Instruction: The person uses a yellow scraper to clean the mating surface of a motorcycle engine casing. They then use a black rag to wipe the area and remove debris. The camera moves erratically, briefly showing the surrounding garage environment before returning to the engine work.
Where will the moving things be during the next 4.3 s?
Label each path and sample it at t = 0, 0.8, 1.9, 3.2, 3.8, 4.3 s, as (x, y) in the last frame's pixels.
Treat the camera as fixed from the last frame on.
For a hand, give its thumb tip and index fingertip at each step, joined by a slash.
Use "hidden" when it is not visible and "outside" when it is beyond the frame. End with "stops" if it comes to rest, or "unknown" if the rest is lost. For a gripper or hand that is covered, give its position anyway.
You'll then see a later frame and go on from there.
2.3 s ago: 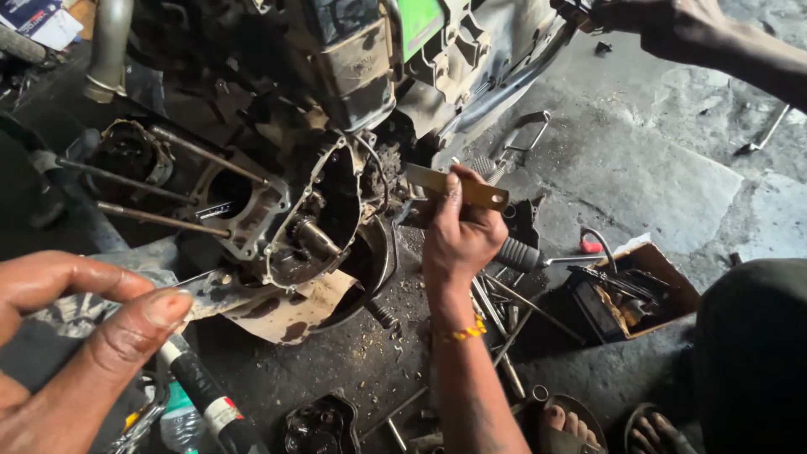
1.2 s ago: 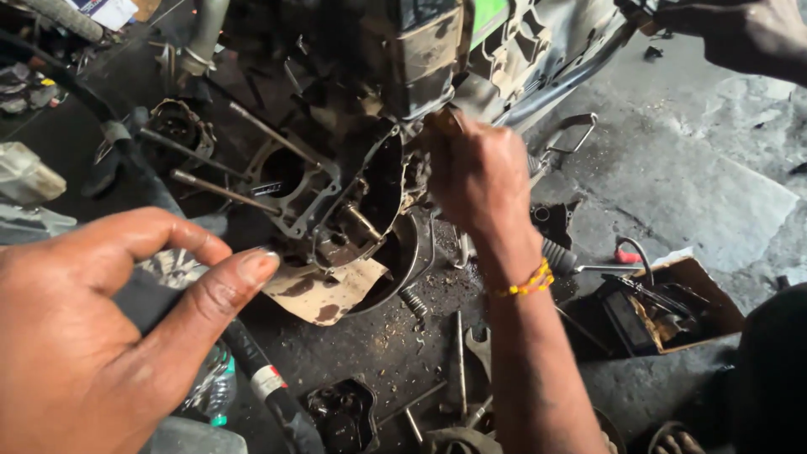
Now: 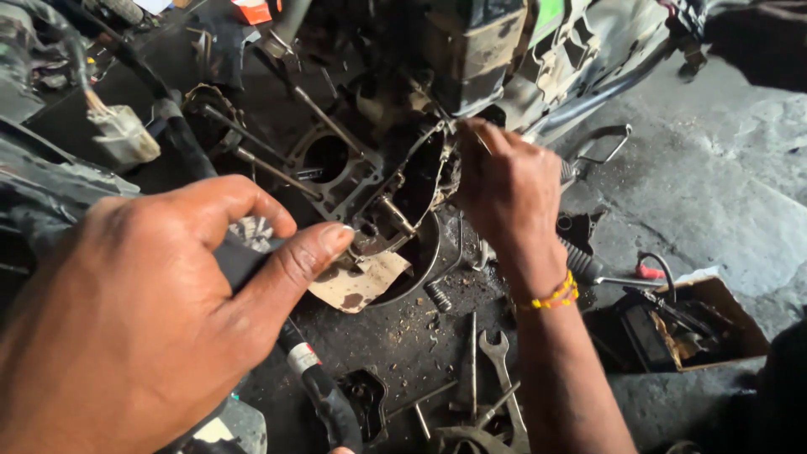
yellow scraper blade: (472, 136) hidden (528, 208) (526, 183) (497, 198) (505, 197)
black rag: (242, 255) (258, 243) (223, 246) (204, 250) (194, 248) (193, 245)
left hand: (315, 247)/(274, 251) (334, 235)/(269, 239) (316, 226)/(290, 232) (291, 232)/(249, 226) (290, 235)/(247, 230) (282, 232)/(242, 228)
right hand: (463, 140)/(463, 129) (481, 125)/(476, 129) (526, 199)/(519, 192) (522, 179)/(514, 177) (498, 186)/(486, 195) (501, 189)/(494, 186)

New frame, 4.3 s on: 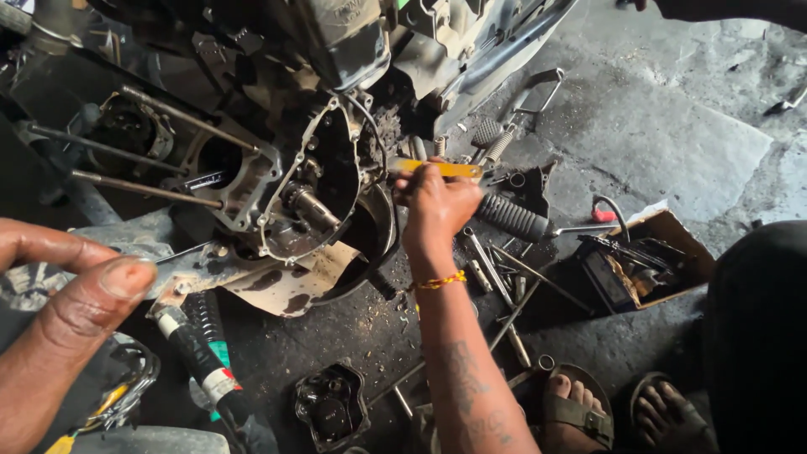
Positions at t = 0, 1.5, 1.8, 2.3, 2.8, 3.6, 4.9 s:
black rag: (23, 315) (23, 320) (20, 313) (31, 303) (4, 329) (7, 323) (39, 316)
left hand: (142, 274)/(103, 276) (143, 267)/(108, 270) (140, 267)/(104, 267) (136, 268)/(104, 268) (146, 284)/(124, 289) (153, 266)/(125, 283) (169, 277)/(144, 285)
right hand: (429, 161)/(422, 159) (419, 155)/(404, 173) (416, 158)/(402, 172) (419, 153)/(401, 171) (412, 157)/(398, 170) (414, 154)/(401, 169) (437, 143)/(412, 164)

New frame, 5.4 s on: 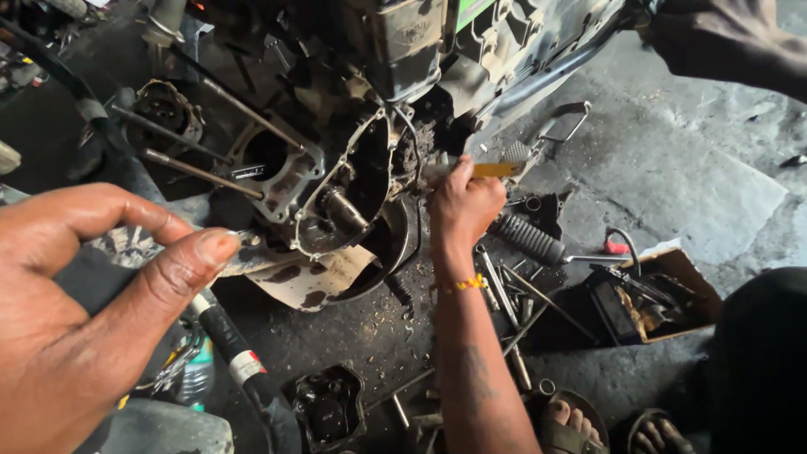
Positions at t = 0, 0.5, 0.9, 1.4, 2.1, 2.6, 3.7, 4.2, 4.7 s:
yellow scraper blade: (473, 170) (474, 192) (466, 192) (493, 199) (464, 174) (463, 163) (472, 171) (479, 193) (468, 188)
black rag: (101, 275) (109, 274) (111, 262) (102, 275) (137, 277) (139, 288) (105, 301) hidden hidden
left hand: (217, 252)/(196, 259) (222, 243)/(202, 251) (228, 234)/(198, 241) (196, 240)/(166, 229) (225, 258)/(193, 262) (222, 264)/(177, 284) (204, 264)/(177, 280) unknown
right hand: (467, 154)/(439, 183) (469, 170)/(451, 182) (465, 179)/(443, 200) (501, 181)/(480, 194) (443, 168)/(440, 182) (437, 161)/(439, 181) (447, 166)/(449, 181) (467, 181)/(456, 200) (453, 176)/(441, 191)

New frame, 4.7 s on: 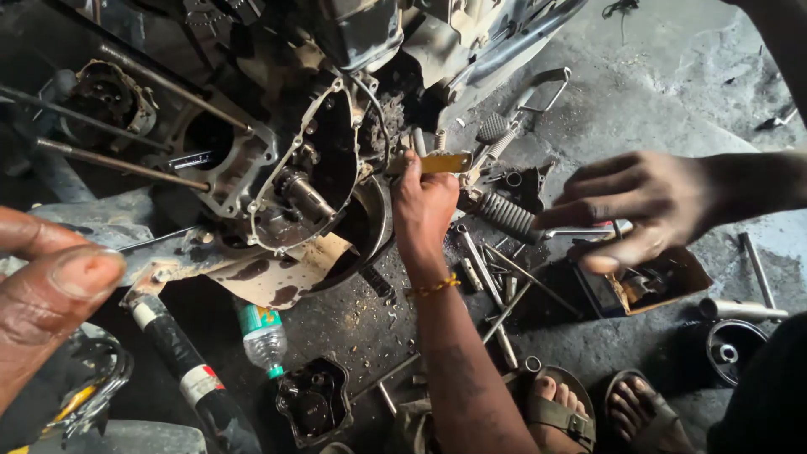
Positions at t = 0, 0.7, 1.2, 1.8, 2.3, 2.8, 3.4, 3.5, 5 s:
yellow scraper blade: (431, 164) (433, 175) (409, 171) (410, 171) (406, 173) (409, 175) (404, 171) (408, 169) (419, 167)
black rag: hidden (1, 297) outside outside outside outside outside outside outside
left hand: (109, 260)/(98, 266) (127, 260)/(89, 260) (119, 259)/(85, 259) (138, 289)/(86, 281) (127, 279)/(89, 279) (128, 294)/(84, 284) (131, 281)/(79, 279) (131, 282)/(85, 280) (121, 290)/(73, 284)
right hand: (414, 152)/(403, 170) (409, 169)/(409, 172) (392, 173)/(392, 166) (401, 177)/(395, 166) (390, 179)/(386, 172) (389, 177)/(389, 169) (389, 173)/(388, 169) (391, 172)/(391, 173) (407, 180)/(397, 164)

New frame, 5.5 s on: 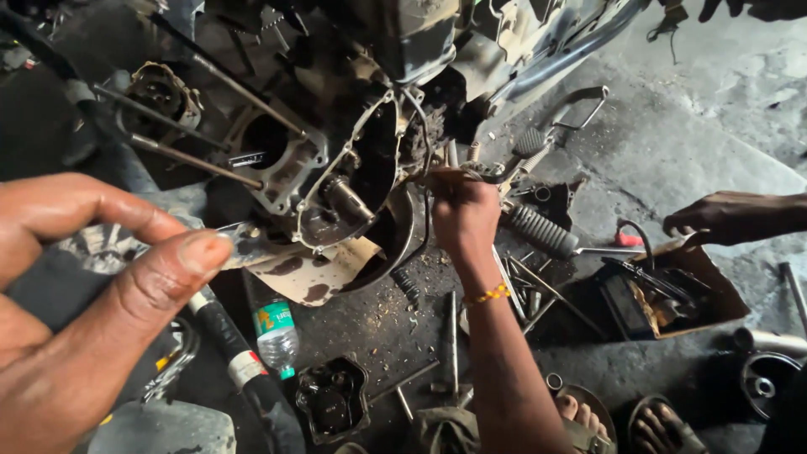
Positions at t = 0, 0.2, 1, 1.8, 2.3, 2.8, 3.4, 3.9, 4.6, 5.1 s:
yellow scraper blade: (454, 175) (461, 173) (457, 169) (451, 171) (444, 173) (432, 171) (422, 168) (422, 164) (421, 169) (491, 214)
black rag: (69, 280) (64, 278) (48, 289) (43, 288) (38, 279) (68, 289) (104, 286) (115, 271) (129, 259) (25, 250)
left hand: (208, 258)/(174, 243) (199, 259)/(168, 249) (196, 257)/(158, 249) (193, 265)/(163, 254) (186, 257)/(168, 249) (190, 259)/(177, 262) (200, 268)/(162, 269) (202, 261)/(144, 261) (209, 260)/(155, 255) (106, 221)/(67, 260)
right hand: (437, 187)/(428, 174) (441, 183)/(435, 172) (446, 179)/(439, 172) (430, 177)/(421, 167) (434, 186)/(429, 167) (427, 177)/(426, 175) (413, 182)/(413, 175) (407, 186)/(411, 175) (410, 182)/(412, 177) (501, 140)/(488, 138)

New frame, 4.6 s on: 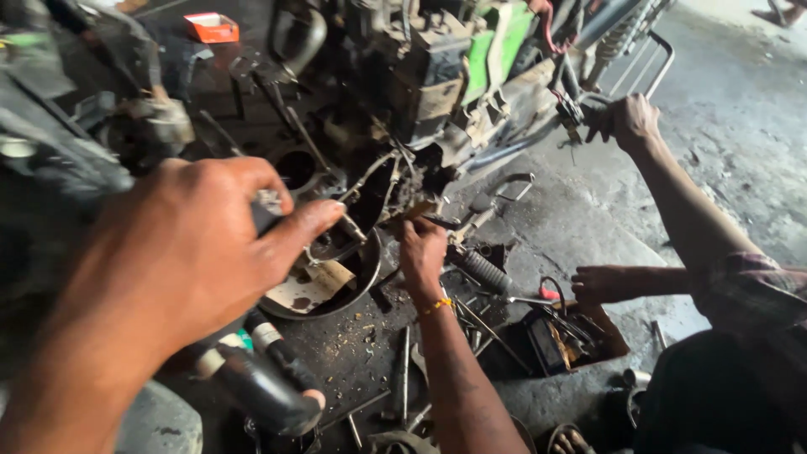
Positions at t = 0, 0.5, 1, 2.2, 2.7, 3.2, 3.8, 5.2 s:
yellow scraper blade: (416, 212) (470, 249) (389, 301) (433, 223) (436, 214) (494, 273) (500, 297) (390, 232)
black rag: (265, 214) (243, 189) (375, 264) hidden hidden hidden (227, 344) outside
left hand: (322, 219)/(268, 219) (301, 179)/(248, 203) (439, 218)/(418, 245) unknown
right hand: (407, 221)/(407, 218) (482, 196)/(473, 193) (578, 147)/(572, 161) (547, 134)/(554, 123) (548, 118)/(556, 106) (515, 237)/(519, 233) (490, 282)/(477, 292) (358, 258)/(363, 252)

